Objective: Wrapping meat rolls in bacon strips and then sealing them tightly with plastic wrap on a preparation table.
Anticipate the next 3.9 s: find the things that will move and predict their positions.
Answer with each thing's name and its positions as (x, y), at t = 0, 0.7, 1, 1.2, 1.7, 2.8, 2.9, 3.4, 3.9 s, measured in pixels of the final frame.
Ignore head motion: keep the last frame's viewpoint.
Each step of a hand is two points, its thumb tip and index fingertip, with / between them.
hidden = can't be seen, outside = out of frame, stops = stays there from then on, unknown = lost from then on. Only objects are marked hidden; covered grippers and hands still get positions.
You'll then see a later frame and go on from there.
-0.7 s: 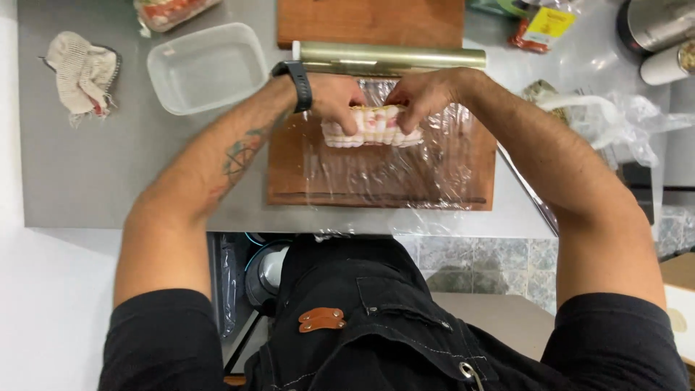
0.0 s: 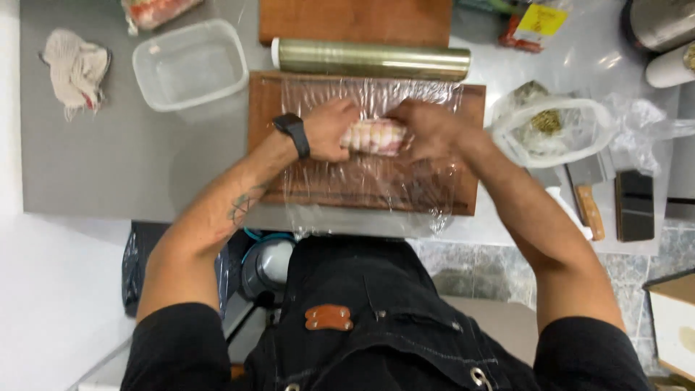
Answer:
white cloth with red stripe: (76, 70) (79, 55) (116, 124) (159, 206) (152, 195) (154, 175) stops
left hand: (347, 153)/(357, 122) (98, 68)/(55, 39) (101, 126)/(113, 131) (184, 229)/(174, 217) (127, 185)/(118, 200) (356, 234)/(351, 231) (355, 234)/(351, 230) (352, 238)/(347, 234) (355, 246)/(350, 245)
right hand: (401, 162)/(386, 123) (313, 220)/(302, 200) (192, 182)/(189, 161) (167, 209)/(166, 205) (207, 245)/(181, 220) (473, 165)/(472, 156) (463, 167)/(465, 145) (436, 197)/(432, 184) (450, 165)/(447, 148)

